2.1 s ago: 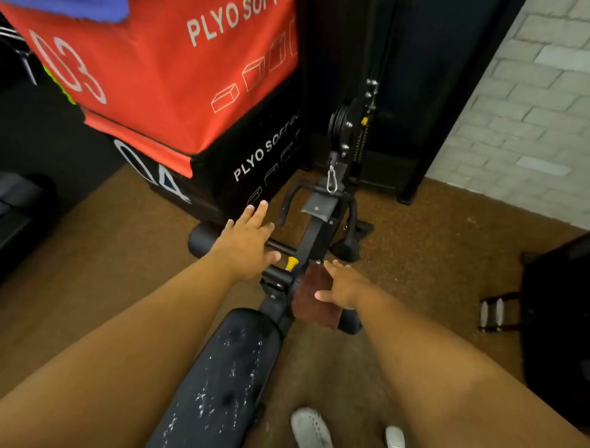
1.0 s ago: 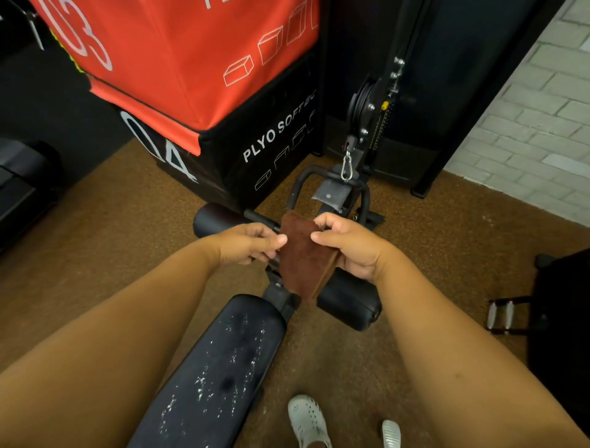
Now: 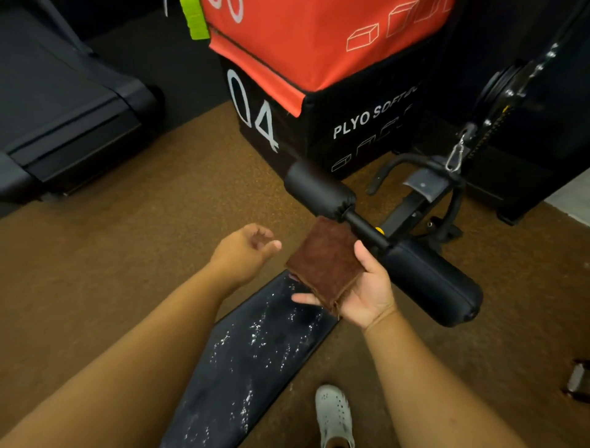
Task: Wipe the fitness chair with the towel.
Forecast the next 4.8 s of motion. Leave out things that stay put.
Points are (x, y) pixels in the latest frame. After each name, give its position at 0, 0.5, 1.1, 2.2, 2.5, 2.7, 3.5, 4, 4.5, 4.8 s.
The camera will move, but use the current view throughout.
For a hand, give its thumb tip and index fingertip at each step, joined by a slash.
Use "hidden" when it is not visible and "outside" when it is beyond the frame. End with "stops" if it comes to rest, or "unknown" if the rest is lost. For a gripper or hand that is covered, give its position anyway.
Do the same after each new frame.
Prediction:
small brown towel: (325, 261) (309, 319) (314, 265) (284, 270) (279, 275) (304, 261) (312, 298) (327, 299) (349, 279) (334, 262)
left hand: (280, 243)/(275, 239) (241, 322)/(249, 304) (262, 335)/(253, 306) (261, 365)/(242, 311) stops
right hand: (348, 243)/(309, 247) (320, 300)/(291, 307) (307, 267)/(309, 252) (284, 270)/(286, 262) (279, 277)/(278, 270) (307, 265)/(307, 253) (321, 314)/(311, 295) (346, 310)/(331, 292) (347, 288)/(350, 276) (330, 261)/(334, 257)

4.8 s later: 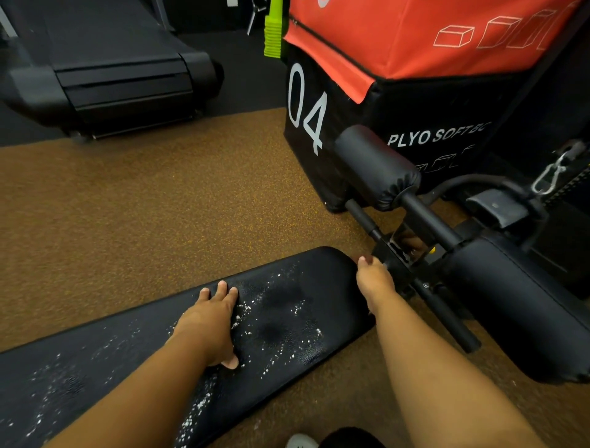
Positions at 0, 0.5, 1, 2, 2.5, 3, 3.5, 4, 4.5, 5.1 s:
small brown towel: (368, 260) (304, 248) (296, 253) (284, 309) (293, 293) (287, 293) (322, 291) (304, 313) (310, 327) (295, 296)
right hand: (363, 256)/(367, 258) (306, 253)/(305, 241) (284, 272)/(284, 252) (302, 312)/(287, 297) (279, 315)/(283, 274) (286, 315)/(280, 293) (327, 312)/(319, 300) (310, 341)/(299, 325) (324, 356)/(311, 338) (353, 246)/(353, 249)

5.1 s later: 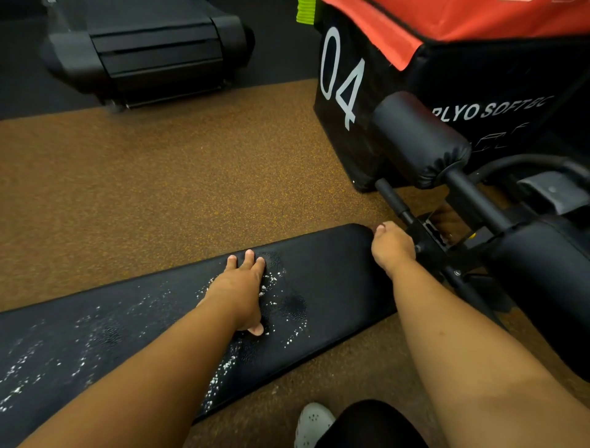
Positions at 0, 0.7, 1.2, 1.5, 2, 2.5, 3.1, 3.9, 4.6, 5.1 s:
small brown towel: (322, 271) (307, 238) (292, 241) (294, 242) (297, 248) (308, 246) (293, 273) (307, 279) (321, 298) (316, 323)
left hand: (258, 330)/(261, 252) (259, 331)/(260, 253) (260, 331)/(256, 250) (260, 325)/(232, 256) (247, 340)/(216, 276) stops
right hand: (385, 225)/(385, 228) (293, 237)/(288, 231) (298, 252)/(289, 241) (290, 257)/(283, 244) (310, 262)/(298, 249) (306, 266)/(295, 247) (310, 289)/(294, 278) (317, 306)/(302, 284) (339, 326)/(318, 304) (323, 350)/(297, 337)

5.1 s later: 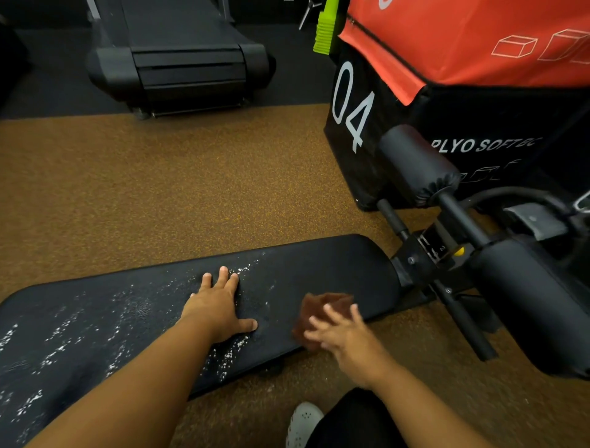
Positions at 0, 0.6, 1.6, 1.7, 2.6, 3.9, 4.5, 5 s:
small brown towel: (320, 314) (330, 311) (229, 253) (250, 249) (273, 250) (271, 274) (265, 312) (282, 316)
left hand: (259, 322)/(236, 269) (259, 322)/(235, 267) (226, 321)/(207, 268) stops
right hand: (325, 338)/(303, 324) (345, 327)/(324, 314) (228, 264)/(223, 248) (255, 253)/(253, 239) (265, 262)/(267, 242) (292, 290)/(270, 271) (272, 338)/(253, 312) (300, 335)/(277, 313)

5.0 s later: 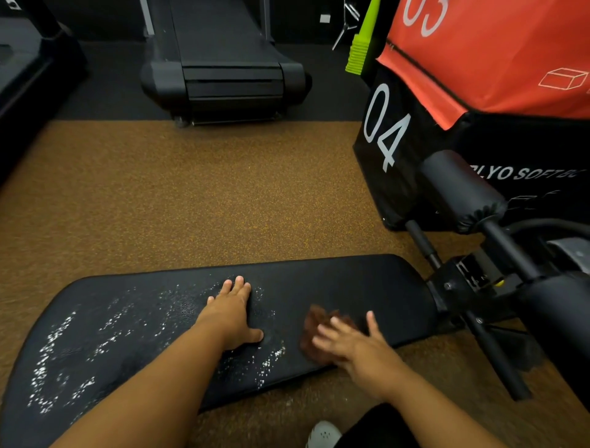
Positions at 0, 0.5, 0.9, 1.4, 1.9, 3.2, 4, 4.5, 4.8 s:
small brown towel: (319, 331) (331, 350) (273, 271) (278, 270) (284, 262) (295, 264) (278, 292) (265, 286) (276, 257)
left hand: (264, 332)/(247, 276) (265, 332)/(247, 276) (262, 329)/(243, 273) (308, 294)/(299, 270) (298, 279)/(296, 262) (296, 270)/(296, 260) (293, 315)/(300, 306) (290, 317)/(296, 301) (272, 247)/(283, 240)
right hand: (335, 351)/(314, 327) (343, 359)/(325, 358) (270, 283)/(271, 257) (323, 288)/(319, 268) (322, 292)/(317, 270) stops

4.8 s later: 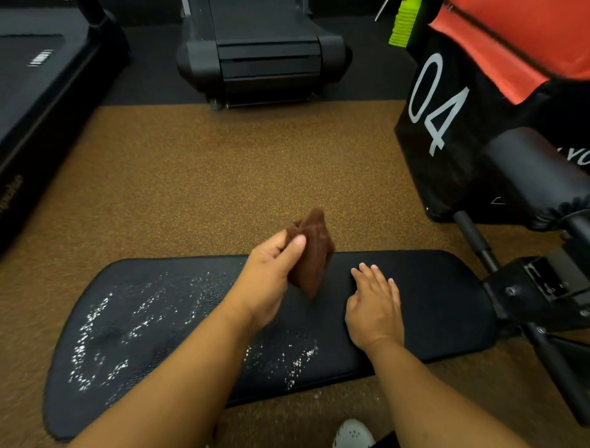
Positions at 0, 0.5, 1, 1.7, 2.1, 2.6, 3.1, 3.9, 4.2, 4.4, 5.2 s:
small brown towel: (312, 251) (286, 286) (301, 282) (299, 269) (299, 268) (294, 289) (314, 356) (304, 356) (298, 350) (295, 354) (246, 362)
left hand: (307, 240)/(320, 233) (266, 256)/(276, 247) (315, 304)/(316, 279) (302, 286)/(311, 262) (304, 281)/(304, 263) (307, 310)/(315, 295) (316, 403)/(322, 402) (309, 408)/(318, 397) (313, 401)/(318, 367) (302, 385)/(318, 379) (247, 400)/(258, 399)
right hand: (357, 290)/(355, 265) (357, 290)/(355, 266) (356, 290)/(355, 265) (358, 290)/(355, 266) (357, 289)/(355, 265) (357, 290)/(355, 266) (358, 290)/(355, 266) (357, 289)/(356, 265) (355, 291)/(352, 268) (340, 304)/(336, 282) (339, 305)/(336, 282)

